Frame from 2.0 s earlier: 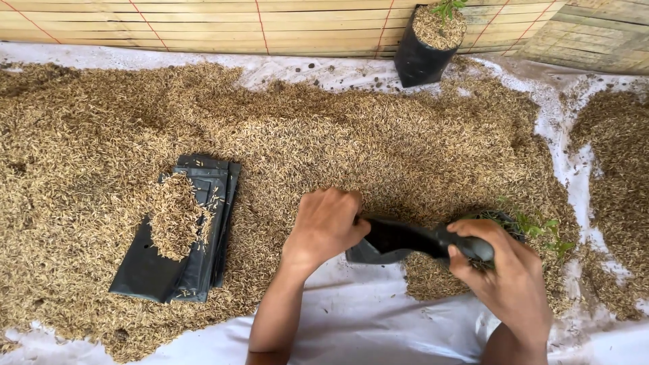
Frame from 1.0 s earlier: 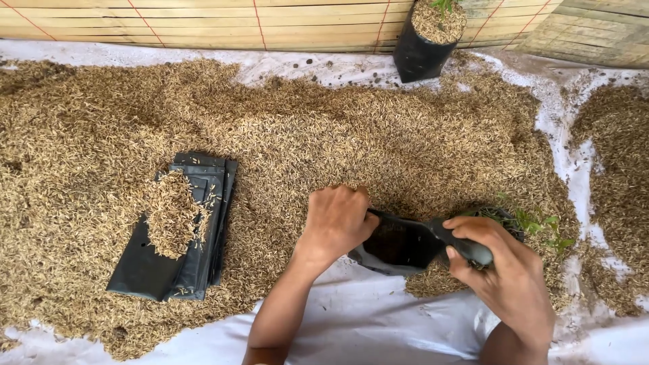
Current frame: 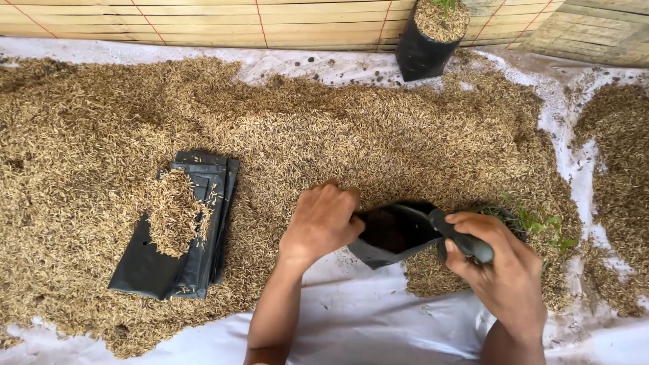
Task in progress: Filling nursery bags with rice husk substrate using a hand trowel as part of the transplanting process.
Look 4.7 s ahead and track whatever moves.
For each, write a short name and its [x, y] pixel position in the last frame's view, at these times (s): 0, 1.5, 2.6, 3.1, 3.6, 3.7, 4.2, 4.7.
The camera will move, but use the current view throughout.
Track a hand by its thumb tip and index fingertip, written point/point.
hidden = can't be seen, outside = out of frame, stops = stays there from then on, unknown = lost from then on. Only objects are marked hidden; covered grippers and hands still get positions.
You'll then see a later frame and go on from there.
black plastic nursery bag: [392, 234] [392, 243] [388, 240] [386, 249] [310, 217] [307, 210] stops
dark hand trowel: [440, 222] [418, 231] [511, 242] [499, 200] [399, 263] [394, 266] [383, 243] [387, 176]
left hand: [348, 213]/[348, 210] [368, 214]/[373, 206] [362, 284]/[384, 232] [367, 237]/[372, 239] [290, 221]/[293, 211] [286, 216]/[288, 206] [286, 210]/[286, 197] [294, 207]/[291, 200]
right hand: [443, 248]/[456, 225] [426, 257]/[430, 235] [571, 269]/[591, 251] [507, 231]/[521, 222] [416, 290]/[424, 275] [420, 299]/[424, 277] [387, 254]/[391, 239] [405, 216]/[399, 207]

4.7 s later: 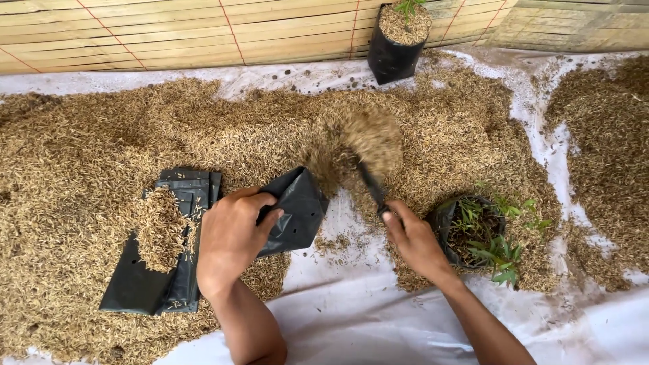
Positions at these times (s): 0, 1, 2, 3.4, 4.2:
black plastic nursery bag: [288, 213] [283, 212] [321, 213] [369, 209] [360, 205]
dark hand trowel: [369, 178] [369, 262] [376, 188] [421, 150] [433, 153]
left hand: [278, 215]/[275, 208] [264, 220]/[266, 207] [303, 212]/[309, 207] [360, 211]/[358, 204] [342, 196]/[340, 179]
right hand: [389, 216]/[383, 208] [384, 272]/[377, 256] [397, 205]/[388, 196] [445, 142]/[459, 147] [456, 151]/[495, 144]

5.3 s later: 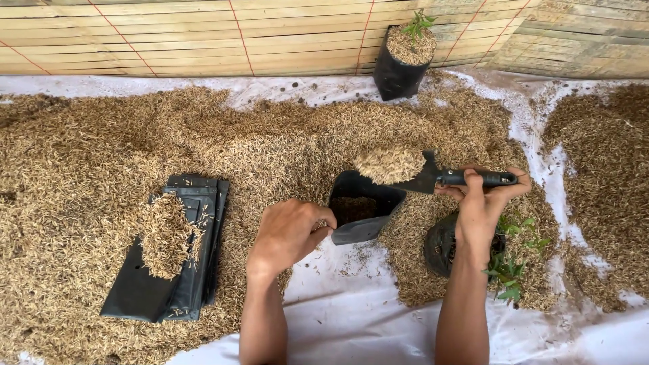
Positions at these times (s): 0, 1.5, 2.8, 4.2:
dark hand trowel: [436, 175] [374, 201] [380, 193] [387, 204]
left hand: [320, 232]/[332, 226] [323, 211]/[339, 194] [338, 188]/[344, 170] [339, 185]/[345, 169]
right hand: [470, 170]/[510, 166] [384, 207]/[401, 196] [386, 203]/[401, 196] [392, 203]/[406, 189]

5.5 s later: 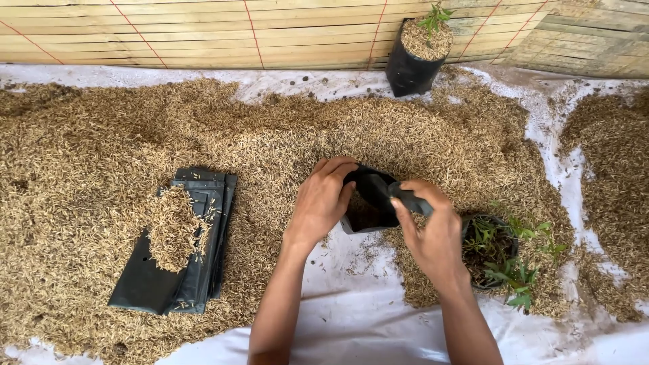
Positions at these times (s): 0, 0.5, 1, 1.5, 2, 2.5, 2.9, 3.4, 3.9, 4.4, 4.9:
dark hand trowel: [392, 192] [468, 183] [453, 167] [433, 165] [422, 162] [430, 165] [445, 167] [444, 177] [444, 160] [420, 163] [405, 161]
left hand: [349, 185]/[353, 169] [349, 188]/[352, 172] [347, 190]/[349, 176] [347, 190]/[349, 175] [357, 215]/[360, 203] [354, 232]/[361, 230] [354, 228]/[360, 230] [351, 225]/[357, 224] [352, 234]/[357, 234] [356, 239]/[363, 239] [356, 239]/[362, 239]
right hand: [400, 195]/[416, 188] [507, 176]/[553, 188] [478, 168]/[508, 167] [461, 167]/[483, 170] [448, 165]/[469, 166] [477, 168]/[496, 163] [499, 172]/[522, 164] [500, 172]/[520, 170] [470, 164]/[479, 170] [450, 168]/[464, 173] [433, 166]/[447, 168]

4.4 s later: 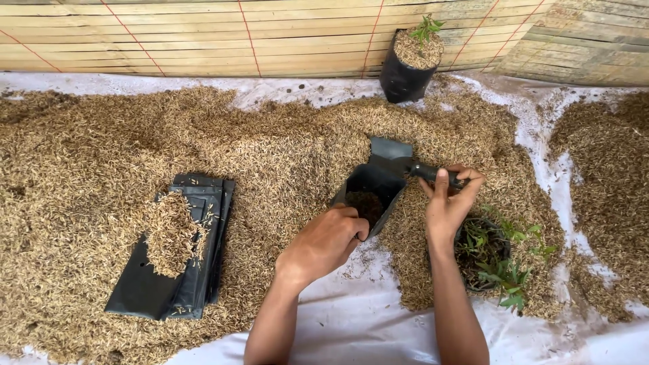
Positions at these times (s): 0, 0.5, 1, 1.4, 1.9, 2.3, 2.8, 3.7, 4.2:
black plastic nursery bag: [368, 199] [368, 200] [367, 202] [365, 206] [368, 205] [370, 208] [367, 210] [366, 214] [364, 218]
dark hand trowel: [412, 166] [397, 165] [424, 166] [427, 186] [462, 177] [404, 176] [398, 174] [438, 179] [418, 198]
left hand: [352, 241]/[358, 241] [351, 241]/[357, 241] [348, 238]/[351, 239] [343, 235]/[349, 235] [336, 235]/[341, 238] [345, 240]/[347, 234] [338, 226]/[340, 216] [340, 210]/[335, 194] [339, 212]/[336, 195]
right hand: [441, 171]/[455, 176] [425, 170]/[438, 171] [471, 170]/[492, 169] [470, 179]/[494, 173] [495, 174]/[510, 168] [436, 172]/[454, 169] [426, 173]/[441, 174] [485, 179]/[512, 173] [449, 195]/[482, 192]

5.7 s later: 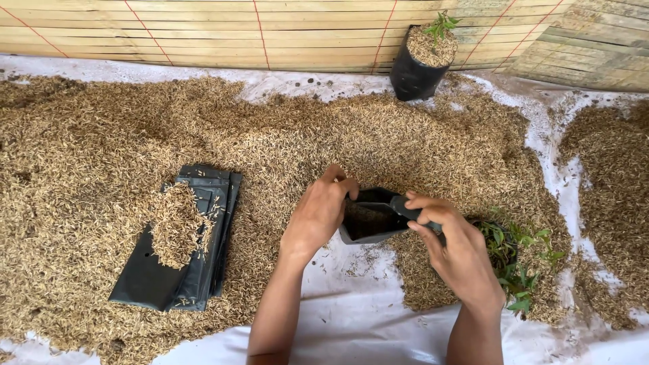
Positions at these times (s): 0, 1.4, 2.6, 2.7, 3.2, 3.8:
dark hand trowel: [400, 206] [405, 205] [390, 205] [393, 208] [393, 212] [393, 224]
left hand: [342, 194]/[349, 191] [346, 206]/[364, 189] stops
right hand: [413, 225]/[421, 219] [417, 213]/[429, 204] [401, 233]/[416, 229] [407, 233]/[423, 230] [408, 236]/[425, 236] [410, 248]/[428, 248]

